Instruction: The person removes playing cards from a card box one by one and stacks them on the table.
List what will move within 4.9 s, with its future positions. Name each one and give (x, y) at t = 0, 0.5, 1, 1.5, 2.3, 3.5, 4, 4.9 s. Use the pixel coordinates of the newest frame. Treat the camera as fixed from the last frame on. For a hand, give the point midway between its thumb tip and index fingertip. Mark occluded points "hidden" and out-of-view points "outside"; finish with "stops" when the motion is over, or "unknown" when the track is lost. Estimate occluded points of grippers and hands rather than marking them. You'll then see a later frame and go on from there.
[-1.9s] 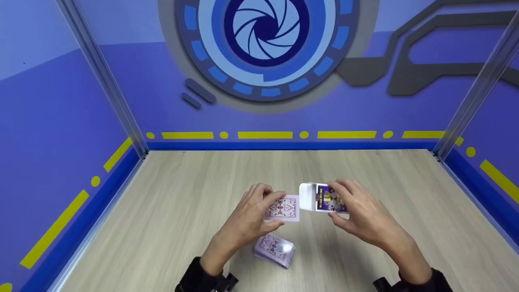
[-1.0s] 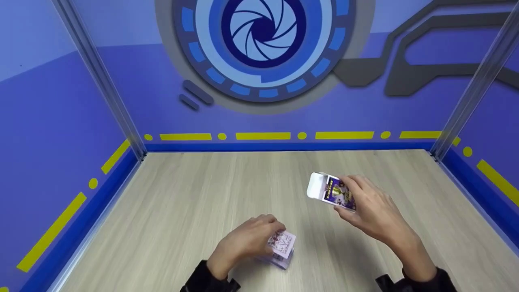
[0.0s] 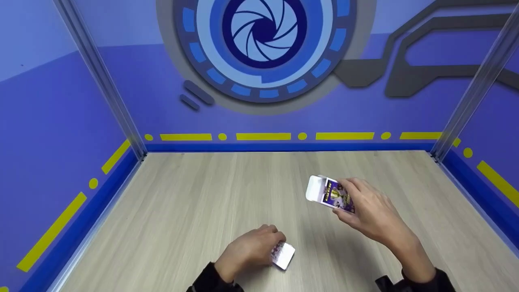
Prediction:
purple card box: (337, 195) (337, 197) (336, 198) (323, 206) (308, 218) (315, 212) (316, 213) (335, 196)
patterned playing card: hidden hidden hidden hidden (289, 218) (287, 212) (285, 212) (281, 227)
left hand: (277, 255) (286, 262) (287, 255) (290, 212) (292, 216) (291, 212) (290, 217) (280, 228)
right hand: (338, 200) (336, 200) (336, 201) (323, 209) (308, 221) (314, 216) (316, 216) (335, 200)

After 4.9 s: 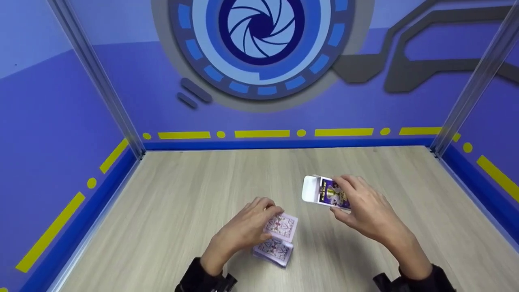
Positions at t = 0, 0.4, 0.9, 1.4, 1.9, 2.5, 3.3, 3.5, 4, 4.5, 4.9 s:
purple card box: (334, 193) (333, 195) (333, 196) (332, 196) (331, 196) (330, 197) (312, 209) (310, 211) (308, 214) (307, 215) (314, 208)
patterned playing card: (280, 225) (278, 241) (276, 248) (277, 249) (279, 252) (275, 250) stops
left hand: (279, 226) (276, 241) (273, 247) (272, 249) (282, 258) (285, 249) (291, 211) (290, 211) (292, 214) (290, 214) (283, 204)
right hand: (334, 197) (333, 199) (332, 199) (332, 200) (331, 200) (331, 200) (313, 212) (311, 214) (308, 217) (308, 218) (315, 211)

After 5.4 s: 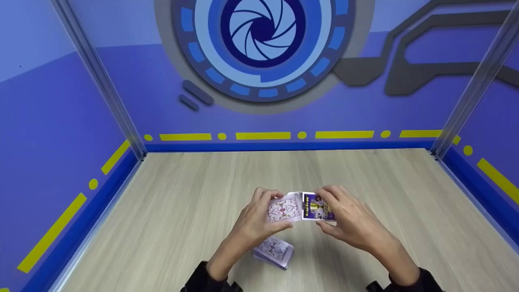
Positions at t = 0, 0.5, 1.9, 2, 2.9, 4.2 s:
purple card box: (319, 206) (320, 206) (332, 198) stops
patterned playing card: (283, 208) (282, 207) (279, 247) (278, 250) (280, 253) (275, 251)
left hand: (289, 212) (287, 211) (281, 251) (280, 252) (285, 261) (287, 224)
right hand: (318, 210) (320, 209) (332, 201) stops

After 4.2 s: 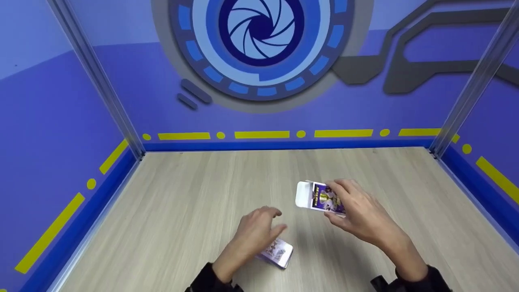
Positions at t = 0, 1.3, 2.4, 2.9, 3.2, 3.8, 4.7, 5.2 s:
purple card box: (328, 199) (305, 215) (320, 205) (325, 200) (331, 194) stops
patterned playing card: hidden (285, 215) (285, 207) (280, 206) (277, 211) (276, 228) (278, 249) (278, 251)
left hand: (286, 223) (289, 214) (290, 212) (284, 210) (281, 213) (279, 230) (278, 250) (278, 253)
right hand: (328, 202) (307, 219) (319, 209) (326, 204) (330, 199) stops

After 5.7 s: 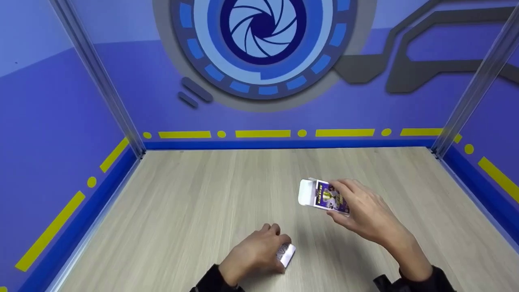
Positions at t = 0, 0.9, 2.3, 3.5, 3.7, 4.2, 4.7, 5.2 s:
purple card box: (331, 197) (330, 198) (329, 199) (309, 215) (312, 212) (319, 205) (318, 206) (327, 199)
patterned playing card: hidden hidden hidden (290, 215) (290, 213) (287, 205) (286, 208) (280, 209)
left hand: (289, 261) (290, 254) (287, 212) (292, 215) (290, 212) (282, 204) (291, 214) (286, 212)
right hand: (331, 201) (331, 201) (329, 202) (310, 218) (311, 216) (318, 209) (318, 209) (328, 202)

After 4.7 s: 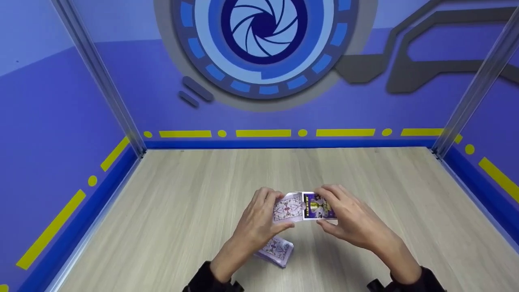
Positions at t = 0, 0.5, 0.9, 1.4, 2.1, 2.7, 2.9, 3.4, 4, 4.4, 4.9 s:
purple card box: (319, 206) (327, 198) (336, 189) (340, 185) (338, 187) (337, 187) (336, 188) (337, 188) (336, 189) (326, 196) (313, 208)
patterned playing card: (286, 208) (280, 208) (277, 218) (279, 236) (279, 249) stops
left hand: (292, 214) (286, 212) (281, 220) (281, 238) (280, 252) (285, 258) (292, 263) (289, 261) (294, 241) (292, 211) (293, 209)
right hand: (318, 209) (328, 202) (337, 194) (341, 189) (339, 192) (338, 193) (338, 193) (337, 193) (337, 193) (329, 201) (314, 212)

